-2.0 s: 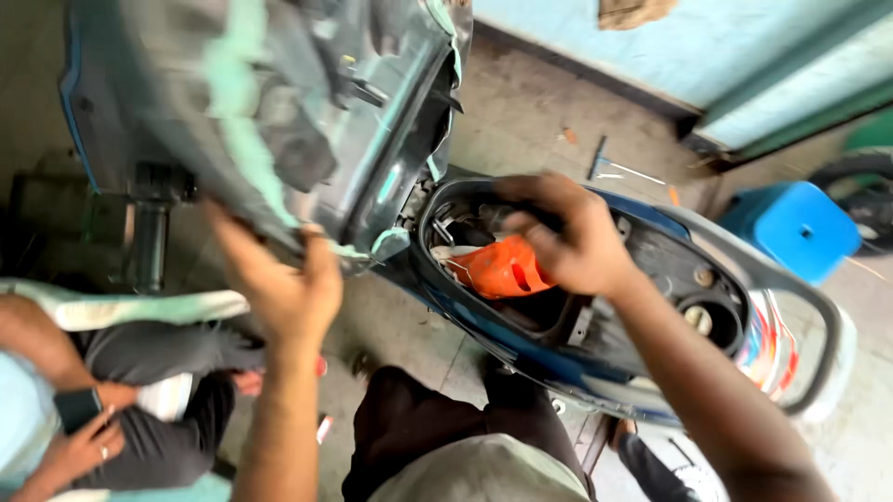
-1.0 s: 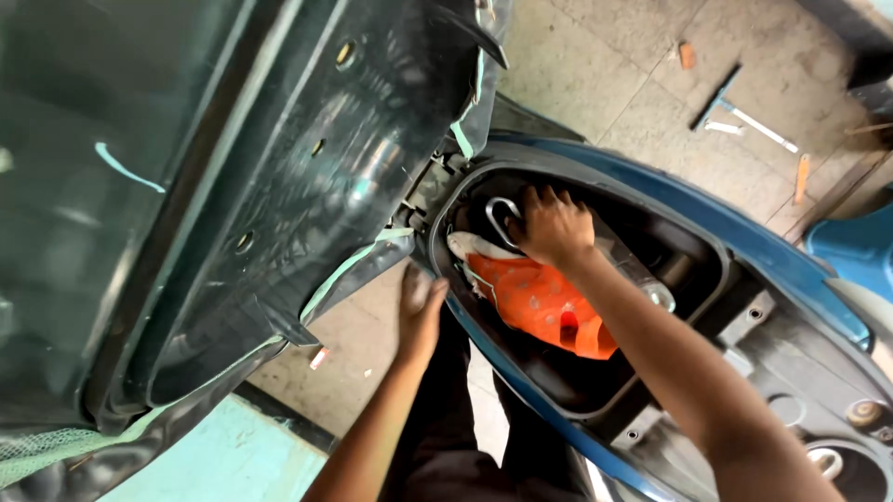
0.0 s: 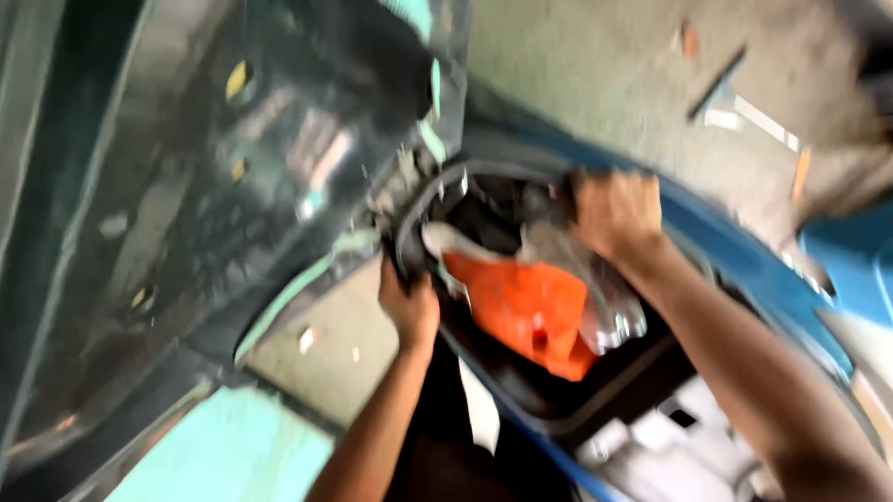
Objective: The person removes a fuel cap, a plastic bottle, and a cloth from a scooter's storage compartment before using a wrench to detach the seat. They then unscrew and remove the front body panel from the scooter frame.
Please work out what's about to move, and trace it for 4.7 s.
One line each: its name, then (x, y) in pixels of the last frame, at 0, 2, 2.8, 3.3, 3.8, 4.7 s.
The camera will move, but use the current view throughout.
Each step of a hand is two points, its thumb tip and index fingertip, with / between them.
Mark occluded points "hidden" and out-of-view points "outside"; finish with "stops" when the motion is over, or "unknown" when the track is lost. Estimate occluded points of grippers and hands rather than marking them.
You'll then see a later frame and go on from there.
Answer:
black scooter seat with green trim: (139, 195) (71, 147) (91, 270) (258, 91) stops
black storage tub with grey rear deck: (621, 349) (610, 357) (610, 357) (610, 357) (639, 375) (619, 336)
left hand: (419, 276)/(393, 238) outside unknown
right hand: (550, 190)/(573, 180) outside outside (555, 239)/(576, 201) (477, 174)/(502, 188) outside

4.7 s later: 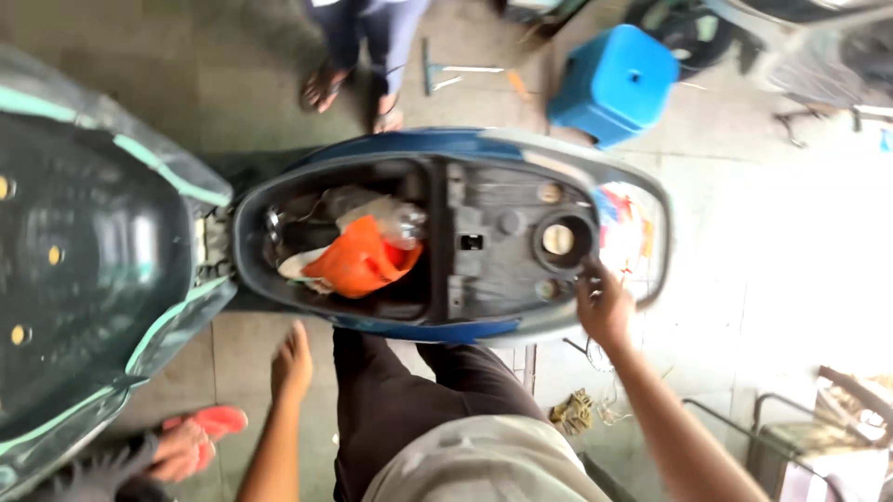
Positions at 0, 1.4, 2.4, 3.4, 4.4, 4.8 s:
round metal fuel cap: (558, 238) (604, 212) (686, 191) (636, 219) (573, 244) (569, 242)
left hand: (298, 328)/(301, 332) (306, 423)/(291, 414) (549, 320)/(541, 302) (382, 444)/(372, 437) (376, 437)/(365, 432) (351, 444)/(341, 437)
right hand: (573, 281)/(578, 263) (623, 241)/(640, 194) (693, 208)/(733, 182) (640, 231)/(668, 192) (562, 250)/(581, 230) (571, 235)/(583, 236)

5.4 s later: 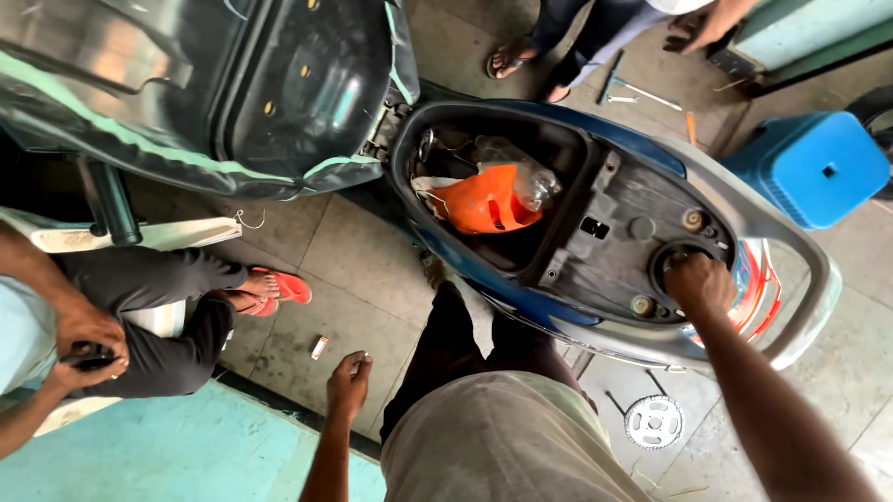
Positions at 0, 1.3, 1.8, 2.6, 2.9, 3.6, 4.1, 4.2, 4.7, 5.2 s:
round metal fuel cap: (679, 265) (725, 281) (694, 241) stops
chrome ring hook with bent bracket: (426, 145) (426, 145) (426, 145) (458, 132) (476, 144) (647, 91) (634, 93) stops
left hand: (369, 357)/(362, 354) (363, 366)/(358, 364) (399, 281)/(393, 271) (457, 140)/(449, 144) (467, 142)/(459, 139) (657, 78)/(652, 77) (644, 85)/(646, 79) (643, 86)/(644, 80) (643, 88)/(635, 86) (642, 91)/(636, 88)
right hand: (675, 260)/(687, 268) (708, 290)/(707, 250) (627, 212)/(639, 217) (533, 160)/(532, 156) (538, 140)/(542, 124) (645, 142)/(636, 146) (637, 132)/(643, 131) (626, 133)/(632, 131) (624, 135)/(639, 152) (626, 136)/(638, 148)

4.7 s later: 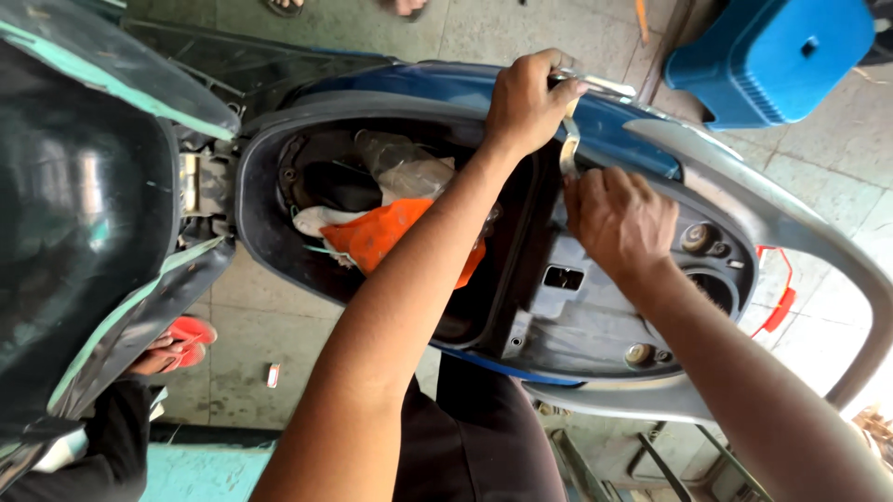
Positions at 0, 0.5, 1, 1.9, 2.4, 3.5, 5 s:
chrome ring hook with bent bracket: (575, 112) (577, 108) (572, 104) (561, 97) (558, 83) (587, 82) (586, 94)
clear plastic bottle: (405, 167) (405, 167) (405, 167) (405, 167) (405, 167) (405, 167) (350, 175)
orange patterned bag: (393, 240) (393, 240) (393, 240) (393, 240) (403, 236) (448, 264) (413, 240)
off-white cloth: (407, 183) (407, 183) (407, 183) (407, 183) (407, 183) (403, 208) (381, 179)
left hand: (589, 79)/(575, 72) (588, 79)/(577, 72) (581, 78)/(570, 73) (557, 75)/(548, 76) (368, 238)/(363, 221) (408, 278)/(389, 261) (376, 240)/(301, 194)
right hand: (570, 178)/(595, 202) (573, 182)/(593, 197) (564, 190)/(588, 193) (551, 169)/(567, 196) (545, 178)/(566, 179) (587, 164)/(586, 195) (362, 233)/(351, 179)

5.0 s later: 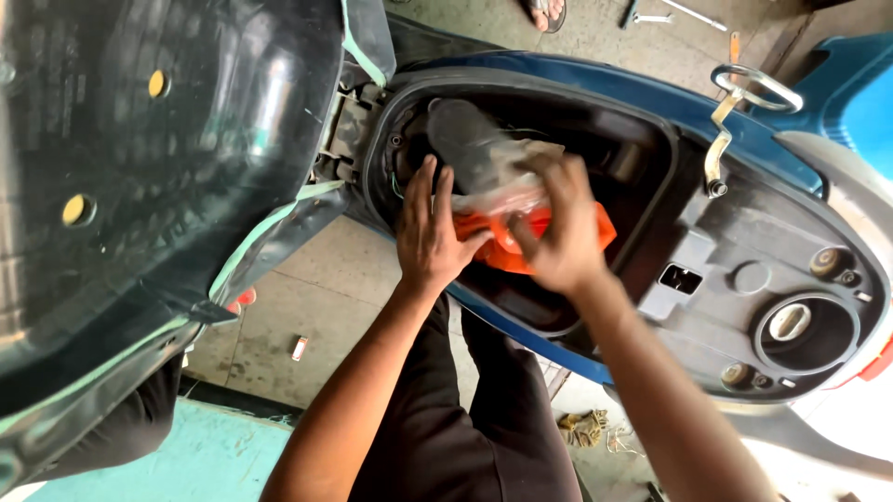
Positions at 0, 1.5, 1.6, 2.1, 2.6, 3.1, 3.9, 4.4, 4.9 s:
clear plastic bottle: (481, 160) (431, 181) (433, 180) (492, 209) (492, 209) (492, 209) (492, 209) (500, 172) (477, 171)
off-white cloth: (523, 170) (483, 204) (507, 165) (448, 224) stops
left hand: (490, 229)/(444, 166) (456, 245)/(433, 208) (457, 244)/(434, 205) (598, 471)/(600, 440) (541, 470)/(543, 444) (384, 457)/(385, 431) (339, 368)/(338, 346) (589, 243)/(591, 189) (550, 167)/(543, 153)
right hand: (508, 217)/(519, 161) (517, 137)/(522, 127) (527, 138)/(538, 128) (605, 411)/(601, 402) (615, 423)/(623, 405) (596, 403)/(603, 386) (598, 386)/(616, 377) (608, 381)/(631, 381) (605, 361)/(625, 369)

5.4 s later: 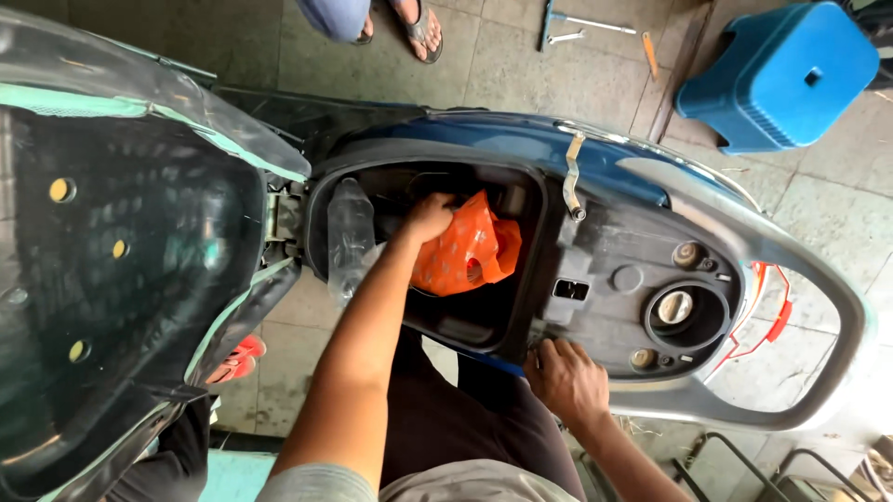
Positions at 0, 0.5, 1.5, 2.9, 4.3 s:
clear plastic bottle: (350, 240) (350, 240) (389, 247) (359, 238) (359, 238)
left hand: (447, 208)/(455, 195) (456, 186)/(439, 181) (410, 259)/(417, 244) (366, 379)/(369, 373) (352, 394)/(357, 387)
right hand: (531, 354)/(546, 359) (531, 347)/(548, 360) (506, 394)/(527, 396) (325, 244)/(316, 235) (343, 224)/(343, 207)

